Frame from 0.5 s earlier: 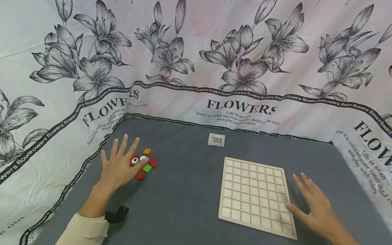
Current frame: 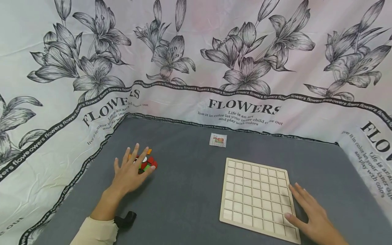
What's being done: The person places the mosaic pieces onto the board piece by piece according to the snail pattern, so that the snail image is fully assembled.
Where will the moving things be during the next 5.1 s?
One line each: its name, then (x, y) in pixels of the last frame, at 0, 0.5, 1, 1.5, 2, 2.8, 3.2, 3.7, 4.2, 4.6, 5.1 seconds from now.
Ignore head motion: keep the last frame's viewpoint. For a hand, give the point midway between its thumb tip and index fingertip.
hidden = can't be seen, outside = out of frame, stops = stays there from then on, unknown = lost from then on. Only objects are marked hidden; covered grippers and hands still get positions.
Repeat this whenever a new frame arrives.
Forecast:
red quarter-circle tile: (155, 164) (155, 164) (155, 164) (156, 168) (165, 164) (209, 165) (231, 167) (260, 176) (273, 186) (274, 188) (276, 189)
left hand: (155, 157) (157, 159) (159, 164) (160, 167) (168, 165) (211, 166) (233, 168) (261, 175) (274, 184) (276, 187) (278, 187)

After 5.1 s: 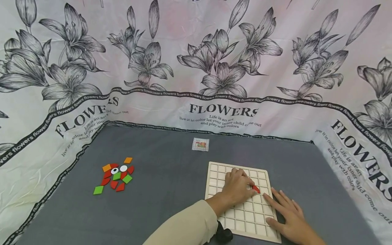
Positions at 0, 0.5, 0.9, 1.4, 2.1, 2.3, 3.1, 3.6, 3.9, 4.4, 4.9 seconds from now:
red quarter-circle tile: (130, 170) (130, 170) (130, 170) (130, 170) (130, 170) (130, 170) (134, 170) (139, 167) (149, 167) (179, 171) (213, 179)
left hand: (258, 187) (252, 181) (228, 169) (193, 161) (147, 160) (140, 163) (139, 168) (143, 167) (153, 167) (182, 171) (215, 179)

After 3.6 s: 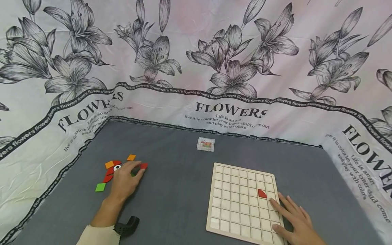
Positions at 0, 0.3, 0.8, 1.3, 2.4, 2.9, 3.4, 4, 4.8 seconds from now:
red quarter-circle tile: (143, 166) (154, 167) (185, 172) (219, 182) (262, 201) (263, 203) (263, 201) stops
left hand: (147, 166) (158, 167) (188, 172) (222, 182) (264, 200) (267, 201) (267, 200) (265, 198) (216, 175)

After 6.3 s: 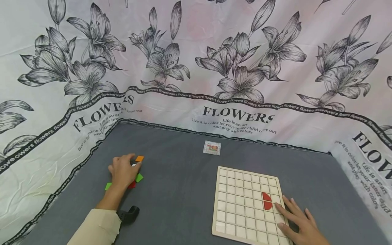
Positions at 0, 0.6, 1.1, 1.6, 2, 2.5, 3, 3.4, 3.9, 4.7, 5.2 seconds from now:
orange square tile: (140, 159) (142, 160) (154, 158) (183, 162) (203, 167) (229, 173) (252, 186) (257, 192) stops
left hand: (142, 158) (146, 156) (158, 156) (187, 160) (206, 165) (232, 170) (255, 182) (261, 188) (261, 191) (259, 187) (233, 171)

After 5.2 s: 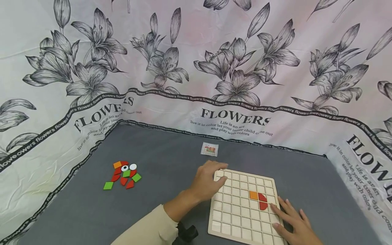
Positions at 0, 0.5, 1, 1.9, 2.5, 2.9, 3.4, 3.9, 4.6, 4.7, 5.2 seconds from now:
orange square tile: (117, 165) (117, 165) (117, 165) (117, 165) (119, 161) (134, 159) (161, 164) (191, 172) (228, 187) (233, 190) (249, 196)
left hand: (230, 170) (180, 158) (131, 150) (120, 162) (121, 159) (137, 157) (163, 162) (194, 170) (231, 185) (235, 187) (251, 193)

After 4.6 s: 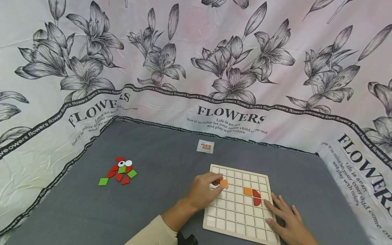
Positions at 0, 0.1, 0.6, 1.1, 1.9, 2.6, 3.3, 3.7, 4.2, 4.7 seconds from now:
orange square tile: (224, 184) (228, 186) (244, 192) (248, 199) stops
left hand: (227, 181) (231, 183) (246, 189) (251, 196) (250, 192) (212, 175) (166, 169) (144, 169) (130, 172) (132, 177)

